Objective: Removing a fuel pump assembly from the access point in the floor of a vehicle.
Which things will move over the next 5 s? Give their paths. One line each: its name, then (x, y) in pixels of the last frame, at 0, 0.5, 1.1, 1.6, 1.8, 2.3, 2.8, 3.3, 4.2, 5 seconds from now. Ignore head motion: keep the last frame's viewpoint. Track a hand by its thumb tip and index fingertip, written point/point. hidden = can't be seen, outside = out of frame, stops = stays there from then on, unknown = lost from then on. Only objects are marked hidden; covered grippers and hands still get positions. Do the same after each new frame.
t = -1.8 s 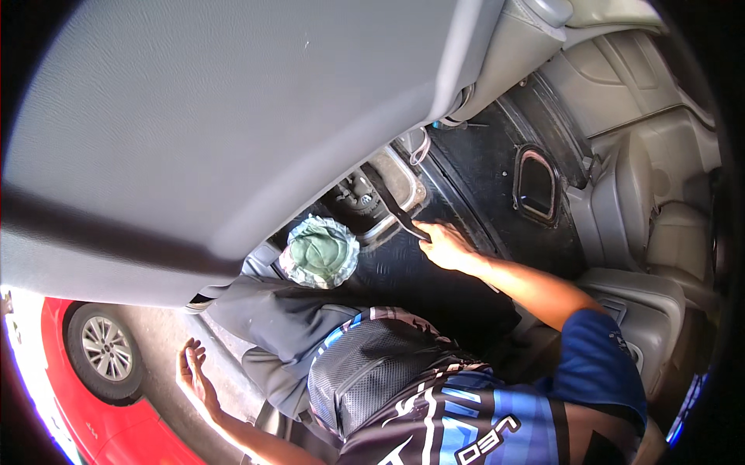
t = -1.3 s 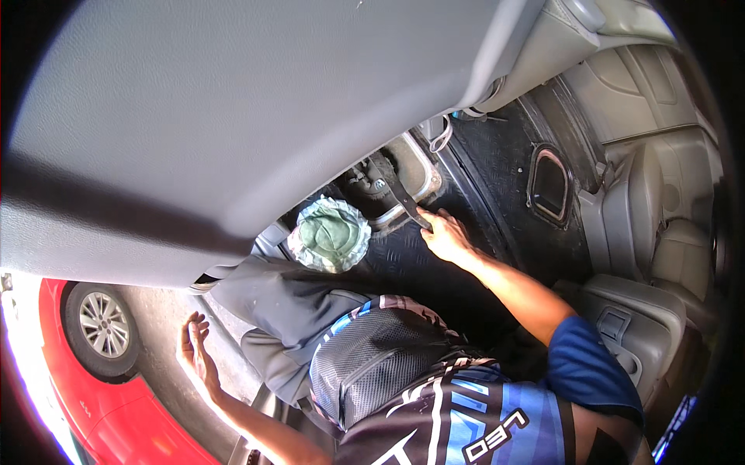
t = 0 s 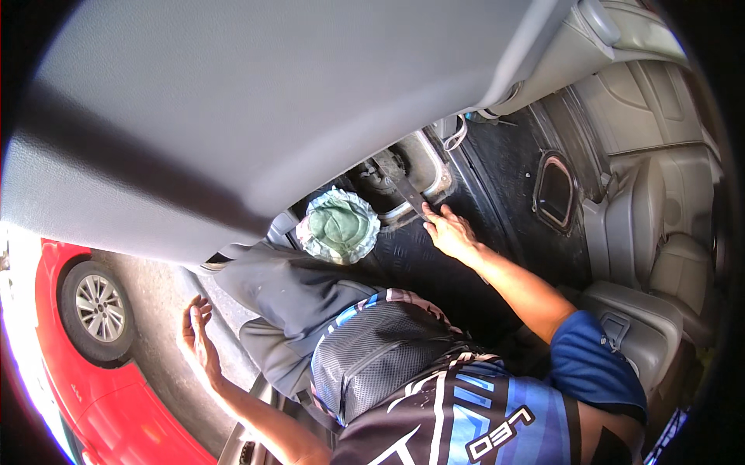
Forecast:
long flat metal bar tool: (424, 210) (436, 216) (428, 229) (422, 230) (421, 228) (419, 228) (422, 232) (425, 229) (439, 233) (445, 228)
left hand: (191, 307)/(199, 296) (194, 296)/(202, 285) (205, 294)/(214, 282) (204, 294)/(212, 283) (205, 294)/(212, 283) (214, 289)/(222, 278) (245, 273)/(251, 262) (291, 259)/(293, 255) (303, 262)/(306, 260) (267, 259)/(278, 251)
right hand: (429, 225)/(425, 205) (446, 230)/(443, 222) (436, 242)/(436, 244) (427, 241)/(427, 245) (428, 240)/(429, 243) (426, 244)/(428, 247) (428, 242)/(427, 240) (432, 238)/(427, 251) (449, 244)/(448, 259) (457, 237)/(457, 251)

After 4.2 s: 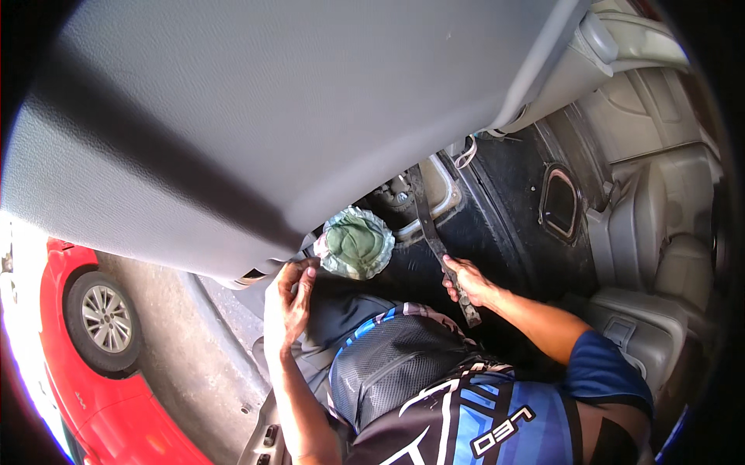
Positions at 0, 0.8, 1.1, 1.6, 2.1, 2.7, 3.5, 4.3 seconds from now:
long flat metal bar tool: (436, 244) (442, 240) (443, 236) (445, 232) (443, 233) (436, 244) (409, 250) (408, 244)
left hand: (309, 270)/(311, 269) (272, 268)/(282, 262) (270, 271)/(283, 268) (284, 257)/(295, 254) (387, 241)/(383, 229) (386, 193)/(371, 183) (358, 201)/(350, 175) (344, 181)/(341, 170)
right hand: (446, 255)/(446, 269) (454, 248)/(454, 262) (457, 241)/(457, 256) (458, 239)/(459, 253) (454, 241)/(455, 254) (442, 248)/(444, 261) (426, 255)/(428, 267) (439, 251)/(427, 267)

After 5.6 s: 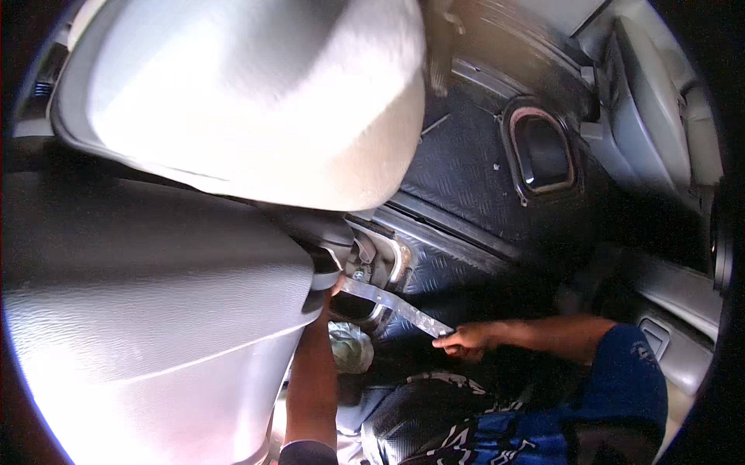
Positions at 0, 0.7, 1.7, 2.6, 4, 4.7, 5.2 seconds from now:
long flat metal bar tool: (403, 308) (410, 308) (414, 279) (407, 317) (404, 311) stops
left hand: (342, 259)/(336, 247) (334, 262)/(325, 261) (328, 293)/(313, 285) (302, 304)/(297, 293) (311, 302)/(297, 290) (317, 295)/(304, 285) (334, 264)/(327, 262)
right hand: (434, 343)/(460, 348) (441, 343)/(462, 343) (451, 285)/(468, 288) (436, 326)/(454, 339) (435, 329)/(445, 340) (432, 330)/(443, 340) (424, 339)/(432, 353)

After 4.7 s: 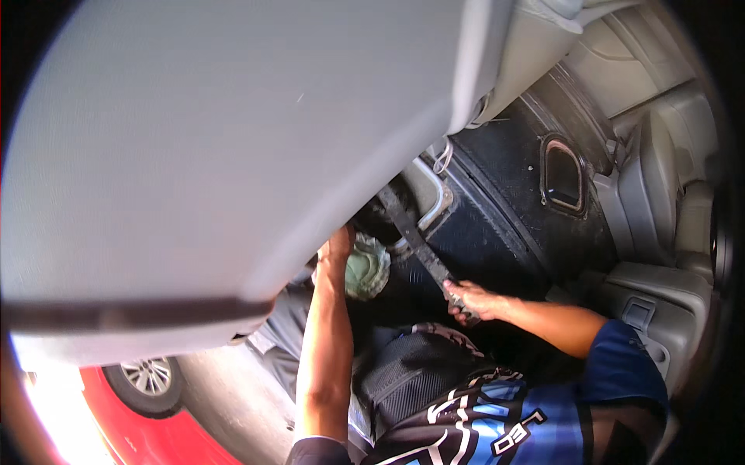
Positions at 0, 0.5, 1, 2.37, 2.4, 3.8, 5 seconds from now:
long flat metal bar tool: (424, 252) (414, 261) (415, 261) (425, 256) (427, 254) (448, 236) (428, 255)
left hand: (352, 213)/(342, 201) (369, 203)/(361, 201) (376, 190)/(374, 183) (365, 201)/(378, 188) (365, 200)/(379, 187) (356, 237)/(349, 220) (350, 233)/(346, 225)
right hand: (446, 282)/(450, 298) (434, 290)/(433, 311) (434, 291)/(428, 312) (444, 274)/(457, 296) (445, 274)/(459, 295) (472, 249)/(484, 267) (448, 278)/(450, 297)

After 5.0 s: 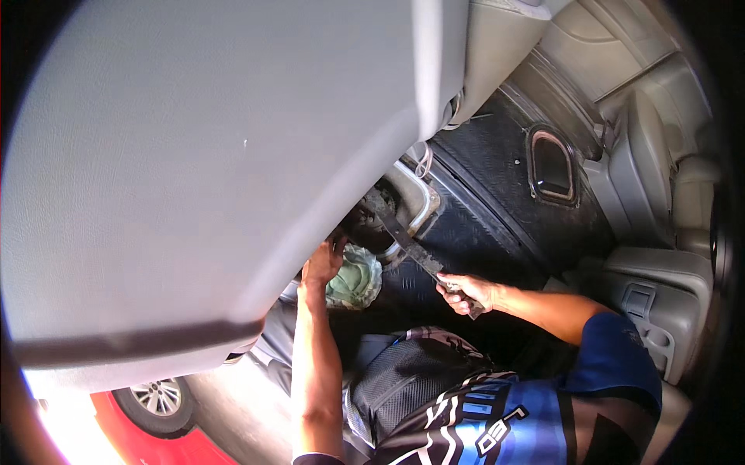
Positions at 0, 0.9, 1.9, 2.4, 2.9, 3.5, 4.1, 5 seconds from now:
long flat metal bar tool: (419, 255) (421, 249) (440, 248) (436, 248) (434, 249) (430, 263) (422, 271) (424, 267)
left hand: (342, 239)/(338, 231) (339, 235)/(337, 230) (339, 245)/(335, 237) (342, 243)/(335, 234) (342, 242)/(332, 230) (378, 228)/(365, 213) (375, 242)/(354, 209) (381, 238)/(348, 198)
right hand: (440, 274)/(444, 293) (450, 264)/(454, 286) (468, 248)/(474, 274) (464, 257)/(470, 281) (461, 258)/(469, 283) (443, 280)/(455, 303) (436, 287)/(444, 310) (441, 288)/(447, 311)

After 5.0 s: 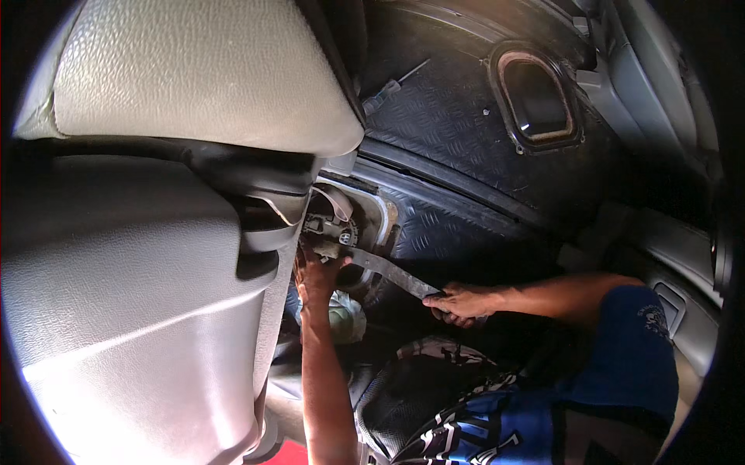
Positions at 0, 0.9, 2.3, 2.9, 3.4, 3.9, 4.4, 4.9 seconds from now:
long flat metal bar tool: (403, 279) (395, 276) (400, 267) (408, 261) (411, 215) (397, 206) (400, 241) (397, 280)
left hand: (349, 258)/(297, 232) (346, 258)/(297, 229) (354, 260)/(327, 223) (364, 258)/(324, 224) (361, 237)/(310, 223) (301, 259)/(287, 253) (303, 261)/(289, 250) (316, 254)/(291, 241)
right hand: (426, 300)/(441, 319) (421, 302)/(440, 318) (424, 293)/(445, 305) (428, 280)/(454, 292) (435, 230)/(462, 226) (435, 206)/(459, 198) (433, 254)/(439, 240) (428, 309)/(425, 301)

